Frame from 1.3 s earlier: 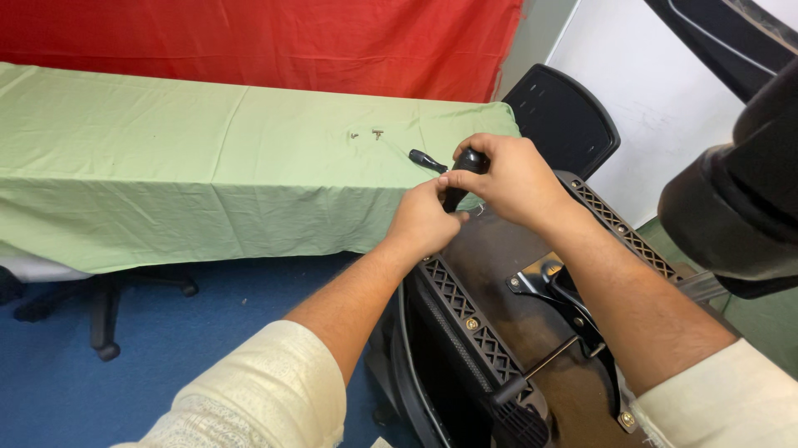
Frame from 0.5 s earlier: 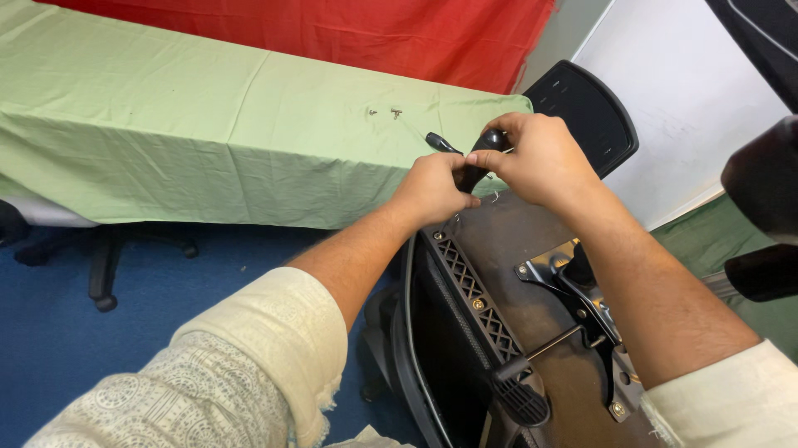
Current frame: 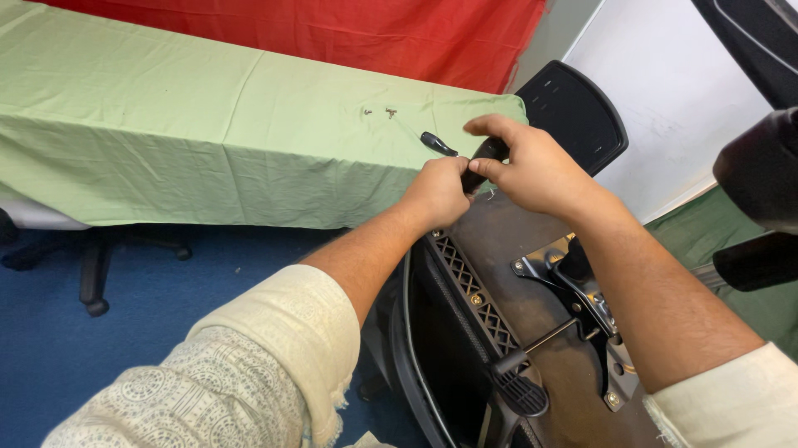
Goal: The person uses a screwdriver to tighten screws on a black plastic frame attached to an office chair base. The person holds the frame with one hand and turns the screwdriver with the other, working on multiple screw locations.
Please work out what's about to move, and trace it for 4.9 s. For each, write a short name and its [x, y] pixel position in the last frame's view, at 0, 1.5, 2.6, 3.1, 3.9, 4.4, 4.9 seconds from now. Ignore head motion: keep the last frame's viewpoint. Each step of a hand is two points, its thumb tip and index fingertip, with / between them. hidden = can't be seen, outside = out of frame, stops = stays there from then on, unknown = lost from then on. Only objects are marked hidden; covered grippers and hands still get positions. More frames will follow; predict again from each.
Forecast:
left hand: [471, 194]/[472, 178] [466, 196]/[470, 169] [467, 194]/[470, 184] [480, 200]/[471, 178] [487, 205]/[472, 174] [476, 199]/[469, 185] [478, 203]/[468, 181]
right hand: [470, 165]/[468, 128] [466, 159]/[493, 144] [464, 168]/[467, 141] [459, 163]/[490, 144] [465, 163]/[487, 140] [469, 166]/[471, 124] [474, 156]/[492, 139]

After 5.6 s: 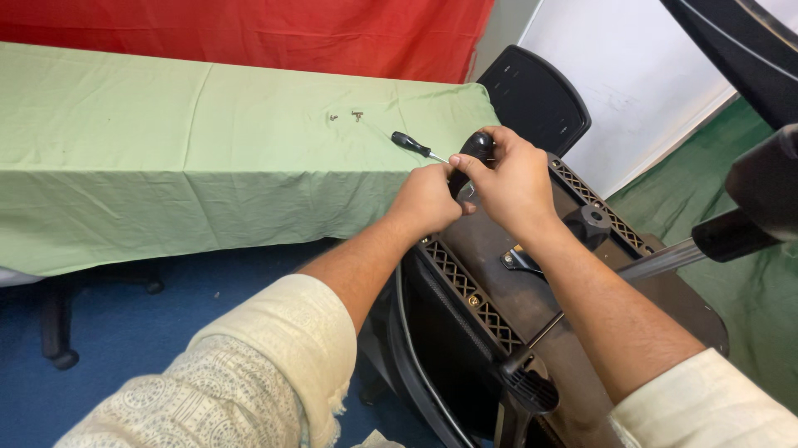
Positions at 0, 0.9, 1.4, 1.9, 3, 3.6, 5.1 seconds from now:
left hand: [472, 209]/[459, 182] [469, 212]/[456, 188] [454, 218]/[455, 200] [456, 219]/[447, 206] [467, 210]/[454, 194] [457, 216]/[462, 208] [464, 190]/[458, 186]
right hand: [457, 158]/[472, 143] [472, 158]/[490, 142] [454, 178]/[466, 135] [458, 177]/[457, 135] [450, 174]/[467, 140] [457, 168]/[459, 141] [449, 155]/[451, 129]

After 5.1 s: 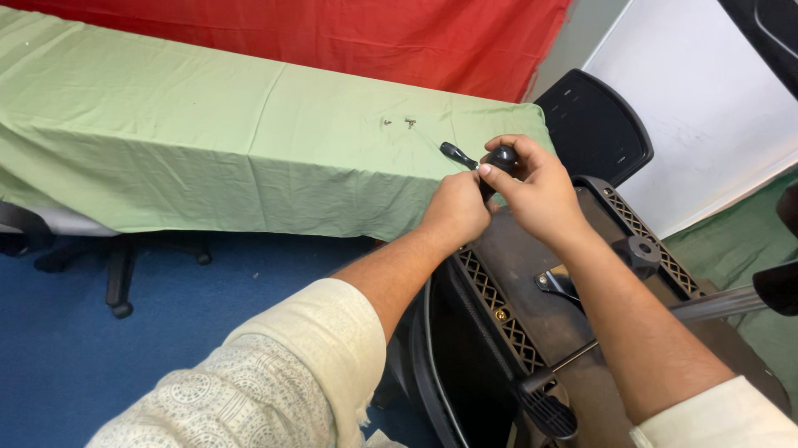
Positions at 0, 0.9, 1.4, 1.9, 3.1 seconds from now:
right hand: [479, 167]/[483, 144] [489, 177]/[483, 142] [492, 168]/[502, 149] [507, 172]/[496, 143] [496, 171]/[509, 151]

